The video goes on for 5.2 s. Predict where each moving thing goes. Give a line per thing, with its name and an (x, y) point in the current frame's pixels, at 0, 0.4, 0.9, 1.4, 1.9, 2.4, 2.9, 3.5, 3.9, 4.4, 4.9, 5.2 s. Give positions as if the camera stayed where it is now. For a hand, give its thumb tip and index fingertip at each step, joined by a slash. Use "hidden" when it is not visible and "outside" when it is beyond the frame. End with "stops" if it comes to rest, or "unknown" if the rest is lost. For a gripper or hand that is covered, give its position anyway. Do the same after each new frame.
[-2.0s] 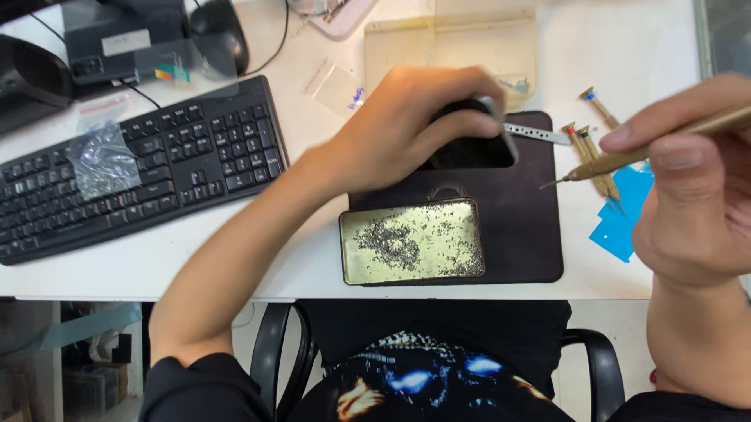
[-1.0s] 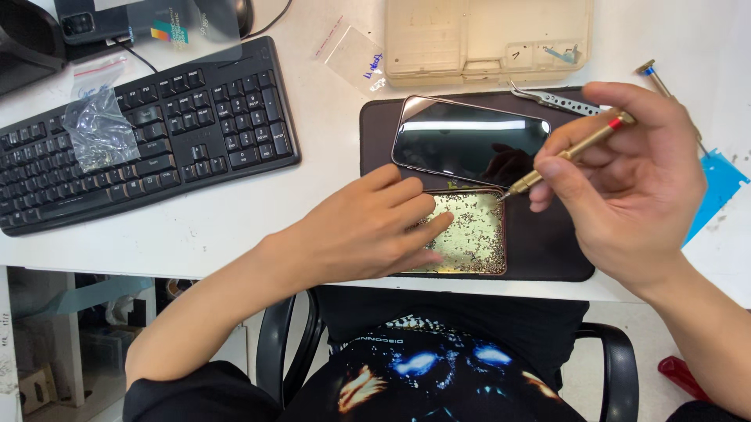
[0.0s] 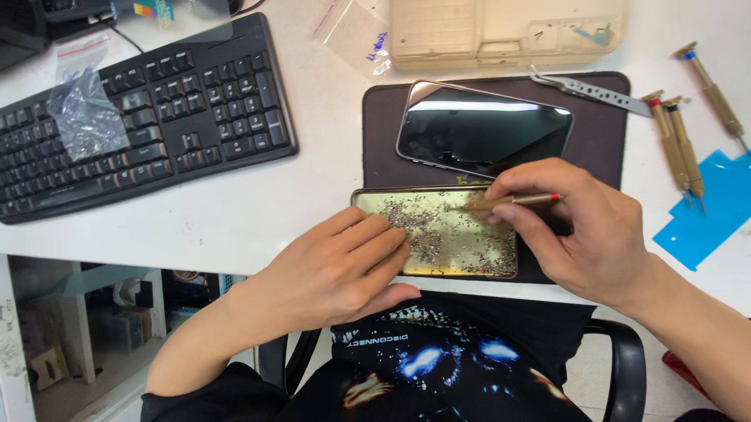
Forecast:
gold screwdriver with red band: (507, 203) (490, 224) (487, 236) (494, 227) (496, 226) (501, 222) (502, 221) (499, 223) (496, 221) (502, 223) stops
left hand: (416, 300)/(405, 250) (424, 266)/(424, 232) (413, 284)/(417, 247) (415, 296)/(409, 245) (414, 289)/(403, 235) (417, 301)/(404, 225) (408, 307)/(372, 248) (405, 278)/(381, 221) (410, 304)/(387, 239) (408, 296)/(374, 221) (420, 306)/(397, 221) (400, 314)/(379, 228)
right hand: (501, 212)/(509, 176) (492, 234)/(488, 204) (495, 245)/(489, 212) (500, 232)/(492, 201) (511, 227)/(505, 200) stops

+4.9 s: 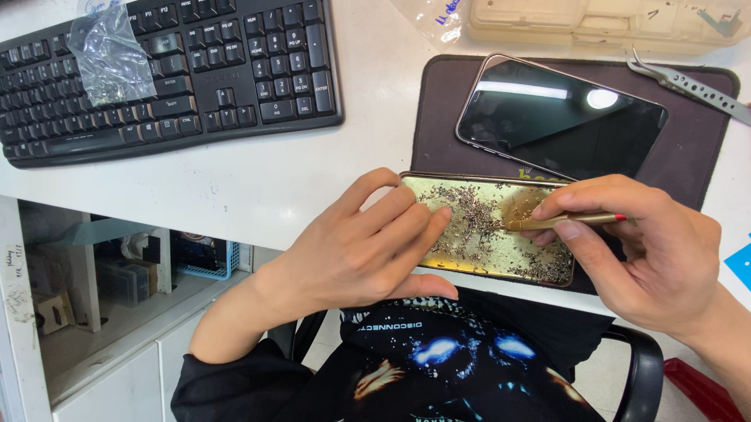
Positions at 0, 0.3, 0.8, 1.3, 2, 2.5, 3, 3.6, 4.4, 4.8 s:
gold screwdriver with red band: (560, 222) (562, 220) (564, 220) (561, 242) (568, 239) (513, 195) (516, 191) (565, 191) stops
left hand: (462, 302)/(445, 208) (438, 308)/(423, 214) (434, 287)/(405, 189) (487, 266)/(473, 235) (442, 240)/(432, 201) (448, 260)/(427, 205) (442, 253)/(425, 200) (460, 217)/(452, 203) (463, 219)/(458, 209) (465, 223)/(460, 210)
right hand: (568, 226)/(572, 192) (568, 223)/(570, 191) (572, 224)/(573, 191) (574, 251)/(577, 219) (582, 247)/(583, 215) (515, 194)/(514, 164) (522, 183)/(525, 153) (576, 181)/(596, 146) (576, 186)/(589, 151) (577, 185)/(590, 155)

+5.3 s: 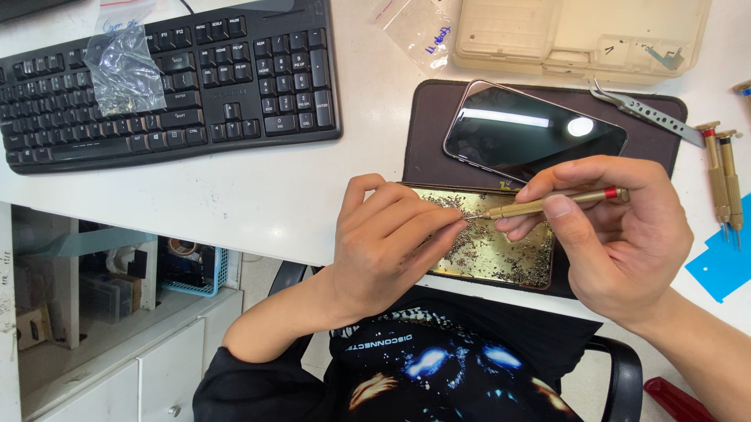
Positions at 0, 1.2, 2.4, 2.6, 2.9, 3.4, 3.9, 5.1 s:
black-screen smartphone with silver edges: (535, 135) (545, 148) (587, 173) (587, 174) (588, 174) (587, 175) (592, 176) (596, 176)
gold screwdriver with red band: (548, 204) outside outside outside outside outside outside outside
left hand: (462, 229)/(455, 217) (589, 189)/(636, 138) (580, 186)/(610, 157) (583, 187)/(612, 161) (584, 187)/(614, 161) (584, 190)/(615, 165) (588, 192)/(617, 166) (618, 190)/(618, 144)
right hand: (558, 198)/(568, 168) outside unknown

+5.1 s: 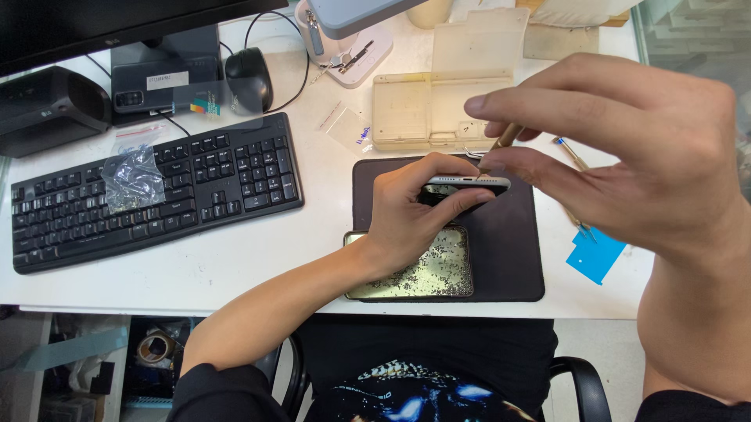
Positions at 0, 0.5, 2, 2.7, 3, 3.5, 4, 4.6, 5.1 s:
black-screen smartphone with silver edges: (465, 189) (461, 190) (460, 189) (459, 188) (460, 187) (461, 189) (449, 163) (328, 198) (320, 198)
gold screwdriver with red band: (507, 137) (510, 148) (502, 146) (507, 142) (506, 142) (507, 144) (547, 227) (526, 215) (526, 215)
translucent yellowish plastic box with hinged lid: (444, 111) (444, 111) (444, 111) (444, 111) (444, 111) (444, 111) (444, 111) (435, 94) (444, 90)
left hand: (484, 198)/(476, 172) (479, 194)/(471, 174) (481, 195)/(472, 172) (482, 193)/(472, 170) (482, 193)/(472, 171) (482, 194)/(473, 171) (433, 190)/(422, 166) (318, 200)/(329, 171) (321, 175)/(329, 164)
right hand: (485, 162)/(481, 100) (480, 160)/(487, 116) (487, 165)/(481, 140) (490, 156)/(511, 147) (498, 153)/(489, 136) (496, 155)/(485, 136) (542, 228)/(534, 212) (466, 46)/(472, 4) (360, 230)/(300, 153)

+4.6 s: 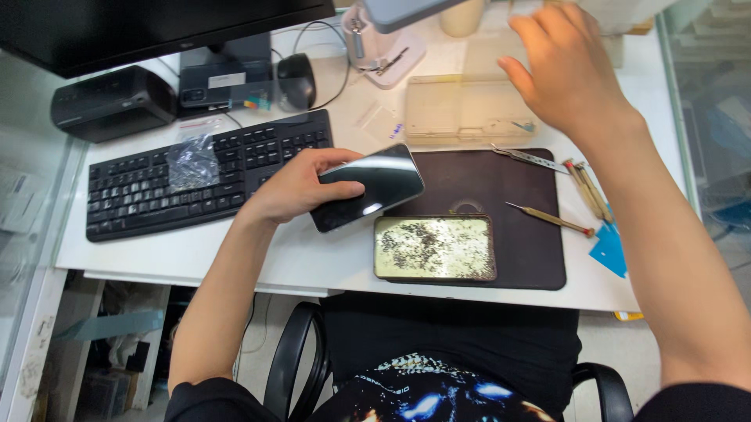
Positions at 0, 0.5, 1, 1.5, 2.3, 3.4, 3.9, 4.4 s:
black-screen smartphone with silver edges: (368, 188) (361, 188) (292, 127) (274, 108) (280, 110) hidden hidden hidden
white desk drawer: (211, 285) (211, 285) (211, 285) (211, 285) (211, 285) (211, 285) (211, 285) (216, 356)
left hand: (360, 187)/(371, 165) (364, 167)/(371, 159) (207, 154)/(198, 145) (226, 143)/(217, 132) (241, 111)/(267, 101) (365, 363)/(365, 354) (292, 311)/(300, 299) (279, 377)/(304, 355)
right hand: (506, 63)/(515, 27) (394, 220)/(349, 144) (311, 157)/(303, 104) (290, 136)/(280, 77) (296, 146)/(294, 68) unknown

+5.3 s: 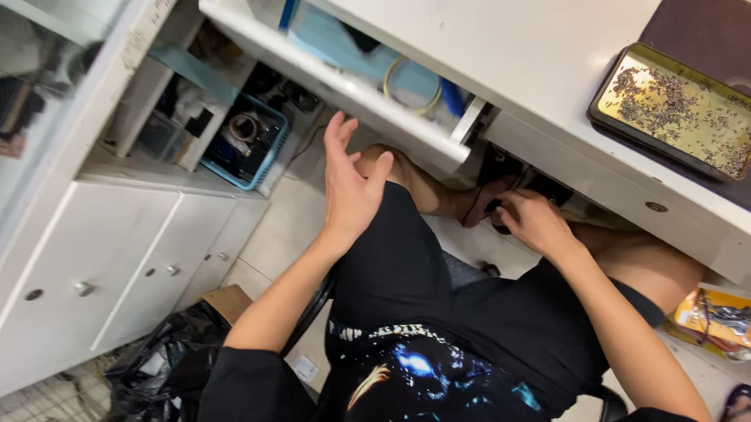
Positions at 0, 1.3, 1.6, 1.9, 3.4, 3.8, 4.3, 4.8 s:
white desk drawer: (334, 80) (359, 18) stops
smartphone in a clear case: hidden hidden hidden hidden hidden (526, 230) (587, 261) (646, 262)
black strap mount with white patches: hidden hidden hidden hidden (478, 167) (497, 215) (509, 293) (577, 297)
thin black cable: hidden (505, 162) (487, 185) (501, 224) hidden hidden hidden hidden
left hand: (388, 160)/(340, 114) (427, 177)/(429, 164) (490, 201)/(483, 176) (490, 215)/(500, 207) (491, 182)/(469, 144) (490, 198)/(480, 188) (568, 242)/(587, 212) (620, 276)/(654, 223)
right hand: (501, 209)/(501, 197) (494, 156)/(494, 161) (494, 182)/(486, 186) (490, 252)/(492, 231) (574, 152)/(614, 146) (516, 265)/(558, 221) (555, 315)/(647, 240) (603, 310)/(728, 239)

